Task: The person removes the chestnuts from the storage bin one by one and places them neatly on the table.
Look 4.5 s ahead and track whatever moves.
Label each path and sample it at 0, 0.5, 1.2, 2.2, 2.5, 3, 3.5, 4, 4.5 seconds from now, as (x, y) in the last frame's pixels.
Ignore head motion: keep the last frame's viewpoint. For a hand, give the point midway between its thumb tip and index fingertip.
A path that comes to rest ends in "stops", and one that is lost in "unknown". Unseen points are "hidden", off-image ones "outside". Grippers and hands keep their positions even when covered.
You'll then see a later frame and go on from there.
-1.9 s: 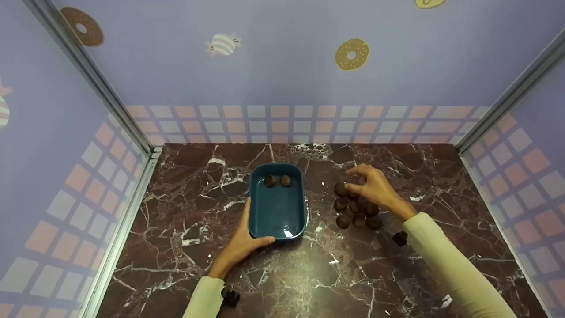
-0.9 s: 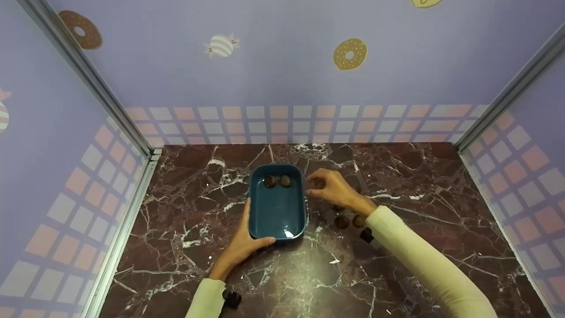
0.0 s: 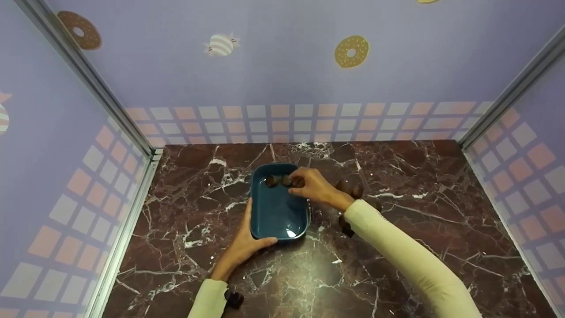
brown chestnut: (271, 181) (271, 181) (272, 180) (263, 202) (263, 206) (267, 206) (275, 200) (285, 196) (311, 189)
right hand: (285, 182) (278, 184) (272, 180) (262, 198) (263, 206) (265, 203) (272, 199) (281, 194) (308, 187)

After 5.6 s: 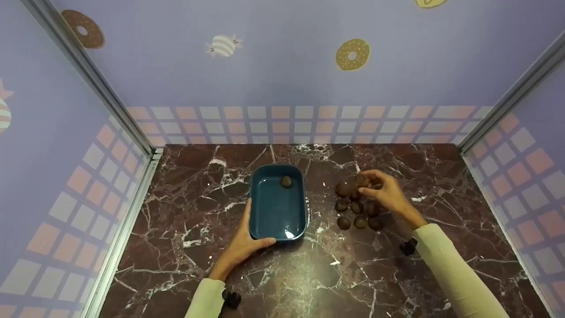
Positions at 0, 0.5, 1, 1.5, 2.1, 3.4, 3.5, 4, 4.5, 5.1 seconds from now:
brown chestnut: (361, 181) (370, 186) (372, 191) stops
right hand: (358, 179) (365, 182) (367, 189) (367, 189) (368, 190) (354, 183) (348, 183) (322, 184) (301, 183) (282, 184)

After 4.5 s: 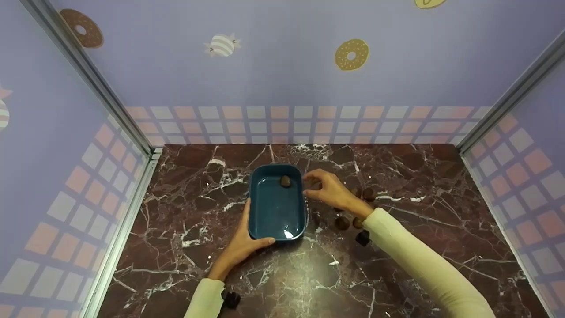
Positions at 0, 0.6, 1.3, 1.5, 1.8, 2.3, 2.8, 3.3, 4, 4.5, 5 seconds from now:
brown chestnut: (285, 181) (285, 181) (284, 182) (282, 182) (276, 186) (266, 205) (260, 211) (260, 219) (262, 221) (273, 215) (287, 207)
right hand: (300, 183) (281, 184) (275, 182) (274, 184) (271, 188) (265, 201) (261, 211) (259, 218) (259, 219) (269, 213) (284, 205)

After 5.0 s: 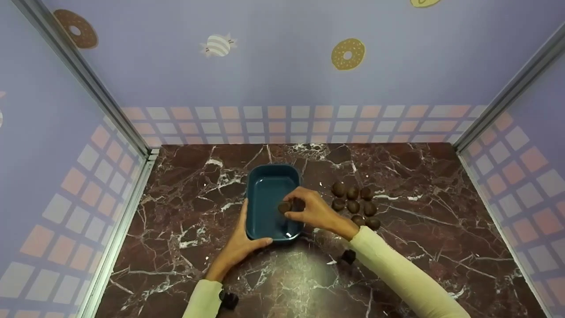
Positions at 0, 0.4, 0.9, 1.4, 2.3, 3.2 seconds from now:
brown chestnut: (284, 207) (297, 204) (314, 201) (334, 202) (362, 195) (375, 212)
right hand: (281, 205) (294, 201) (313, 198) (334, 199) (361, 193) (373, 209)

